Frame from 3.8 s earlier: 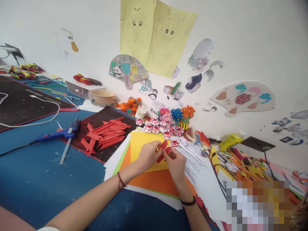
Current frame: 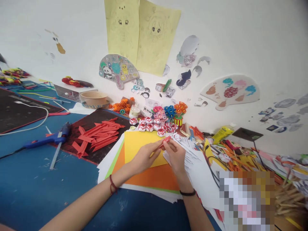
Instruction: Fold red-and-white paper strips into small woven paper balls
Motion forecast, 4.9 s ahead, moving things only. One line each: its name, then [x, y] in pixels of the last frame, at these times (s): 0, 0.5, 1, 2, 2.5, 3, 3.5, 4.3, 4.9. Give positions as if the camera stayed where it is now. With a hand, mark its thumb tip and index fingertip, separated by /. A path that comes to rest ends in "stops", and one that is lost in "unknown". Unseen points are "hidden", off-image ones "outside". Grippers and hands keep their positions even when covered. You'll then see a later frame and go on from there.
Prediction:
red paper strip: [164, 142] [177, 139] [170, 142] [165, 146] [166, 147] [165, 146] stops
white paper strip: hidden hidden [162, 136] [165, 143] [165, 144] [163, 144] [162, 145] [165, 143] [164, 143]
left hand: [159, 149]/[165, 141] [171, 159]/[171, 161] [157, 140]/[157, 140] [168, 147]/[165, 147] [168, 149]/[167, 149] [165, 149]/[164, 151] [161, 149]/[160, 150] [163, 147]/[160, 148] [162, 144]/[163, 147]
right hand: [166, 142]/[165, 140] [183, 138]/[181, 131] [176, 140]/[173, 134] [166, 143]/[166, 141] [166, 144]/[168, 144] [164, 146]/[165, 145] [163, 146]/[163, 145] [163, 147]/[164, 145] [166, 143]/[165, 144]

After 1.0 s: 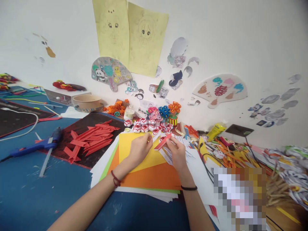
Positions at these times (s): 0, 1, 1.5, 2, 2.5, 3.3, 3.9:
red paper strip: [163, 142] [159, 146] [159, 147] [158, 146] stops
white paper strip: [156, 137] [158, 143] stops
left hand: [151, 141]/[151, 141] [161, 147]/[158, 147] [161, 149]/[160, 149] [158, 149]/[157, 151] [155, 149]/[154, 150] [156, 147]/[154, 149] [155, 145]/[157, 148]
right hand: [168, 139]/[166, 134] [159, 143]/[159, 141] [159, 144]/[161, 144] [157, 146]/[158, 145] [156, 147]/[157, 145] [157, 147]/[158, 145] [159, 143]/[159, 144]

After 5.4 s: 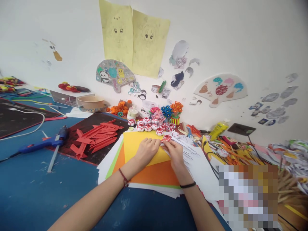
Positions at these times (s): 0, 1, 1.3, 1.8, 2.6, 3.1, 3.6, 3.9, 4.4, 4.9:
left hand: [157, 143]/[156, 146] [158, 138]/[157, 138] [158, 138]/[158, 140] [159, 141]/[160, 140] [158, 140]/[156, 145] [158, 140]/[156, 144] [163, 141]/[160, 149] [160, 141]/[159, 147] [158, 141]/[156, 145] [163, 145]/[158, 147]
right hand: [163, 140]/[164, 143] [162, 142]/[161, 139] [161, 142]/[161, 140] [161, 142]/[160, 140] [159, 142]/[160, 137] [159, 142]/[162, 131] [159, 143]/[162, 131] [160, 142]/[161, 132] [160, 142]/[161, 132] [163, 143]/[165, 137]

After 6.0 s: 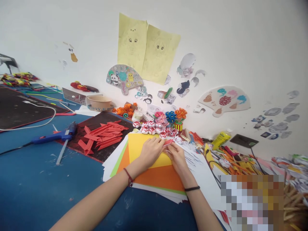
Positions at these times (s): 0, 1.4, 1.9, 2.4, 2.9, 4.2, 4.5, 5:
red paper strip: [167, 142] [169, 143] [168, 144] [166, 144] [166, 145] [159, 150] [159, 152] [152, 146]
left hand: [166, 146]/[162, 145] [164, 147]/[171, 141] [164, 146]/[163, 146] [161, 147]/[159, 149] [160, 148]/[159, 151] [156, 146]/[156, 148] [154, 146]/[152, 149] [148, 142]/[147, 144]
right hand: [168, 145]/[167, 142] [166, 145]/[166, 144] [168, 144]/[169, 145] [169, 144]/[172, 147] [166, 144]/[169, 146] [162, 150]/[162, 150] [163, 150]/[162, 150] [171, 154]/[171, 155]

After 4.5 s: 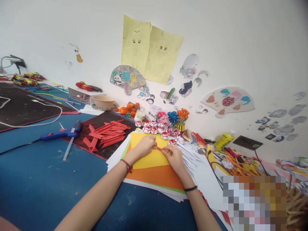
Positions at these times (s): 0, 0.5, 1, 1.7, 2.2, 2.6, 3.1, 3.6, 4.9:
red paper strip: [162, 150] [155, 144] [155, 142] stops
white paper strip: hidden hidden [171, 152] [171, 150] [170, 149] [170, 150] [164, 149] [166, 149] [169, 150]
red paper strip: hidden hidden hidden hidden hidden hidden [156, 137] [163, 145] [167, 147]
left hand: [156, 145]/[154, 148] [150, 141]/[149, 143] [152, 141]/[152, 140] [125, 131]/[127, 133] [123, 128]/[124, 128] [125, 124]/[127, 126] [157, 130]/[159, 129] [164, 135]/[163, 135] [171, 146]/[167, 149]
right hand: [165, 149]/[163, 149] [173, 154]/[172, 155] [175, 152]/[175, 154] [169, 149]/[169, 141] [168, 146]/[168, 143] [167, 147]/[168, 143] [164, 145]/[165, 144] [165, 145]/[167, 144] [168, 145]/[170, 146]

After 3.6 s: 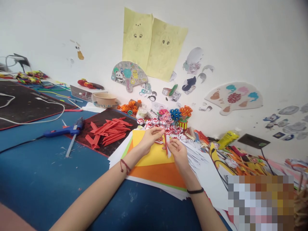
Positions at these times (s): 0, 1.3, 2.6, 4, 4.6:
red paper strip: [166, 142] [170, 145] [168, 145] [172, 141] [168, 148]
left hand: [167, 132]/[166, 132] [174, 144]/[170, 147] [167, 147]/[167, 153] [171, 147]/[173, 143] [176, 149]/[169, 148]
right hand: [167, 143]/[169, 142] [170, 142]/[173, 144] [168, 144]/[169, 146] [173, 142]/[176, 143] [172, 142]/[171, 146]

